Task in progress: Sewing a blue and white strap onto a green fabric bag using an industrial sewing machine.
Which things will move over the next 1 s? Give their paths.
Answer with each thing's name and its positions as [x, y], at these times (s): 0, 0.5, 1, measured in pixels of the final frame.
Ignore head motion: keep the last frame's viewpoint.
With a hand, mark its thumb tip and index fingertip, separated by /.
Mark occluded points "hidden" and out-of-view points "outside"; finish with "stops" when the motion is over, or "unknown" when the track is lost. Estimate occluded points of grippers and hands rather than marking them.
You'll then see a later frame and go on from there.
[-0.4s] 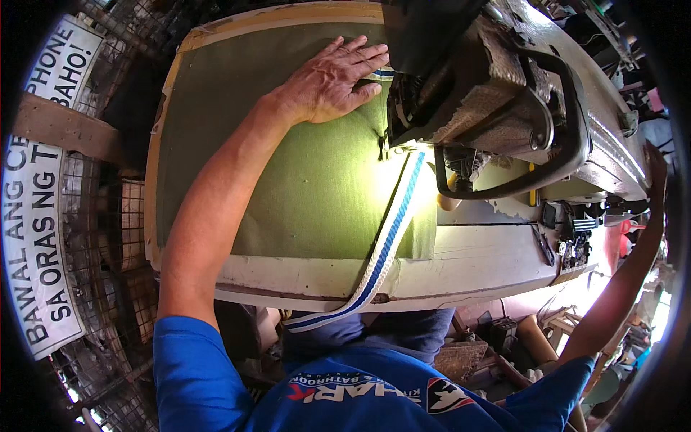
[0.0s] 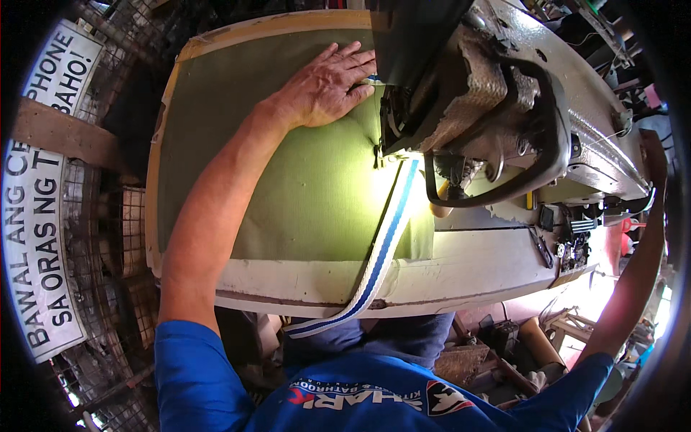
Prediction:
blue and white strap: [390, 231] [390, 231] [374, 221]
left hand: [372, 98]/[369, 77] [370, 101]/[367, 78] [301, 230]/[302, 182]
right hand: [648, 152]/[647, 132] [646, 162]/[649, 142] [354, 304]/[348, 291]

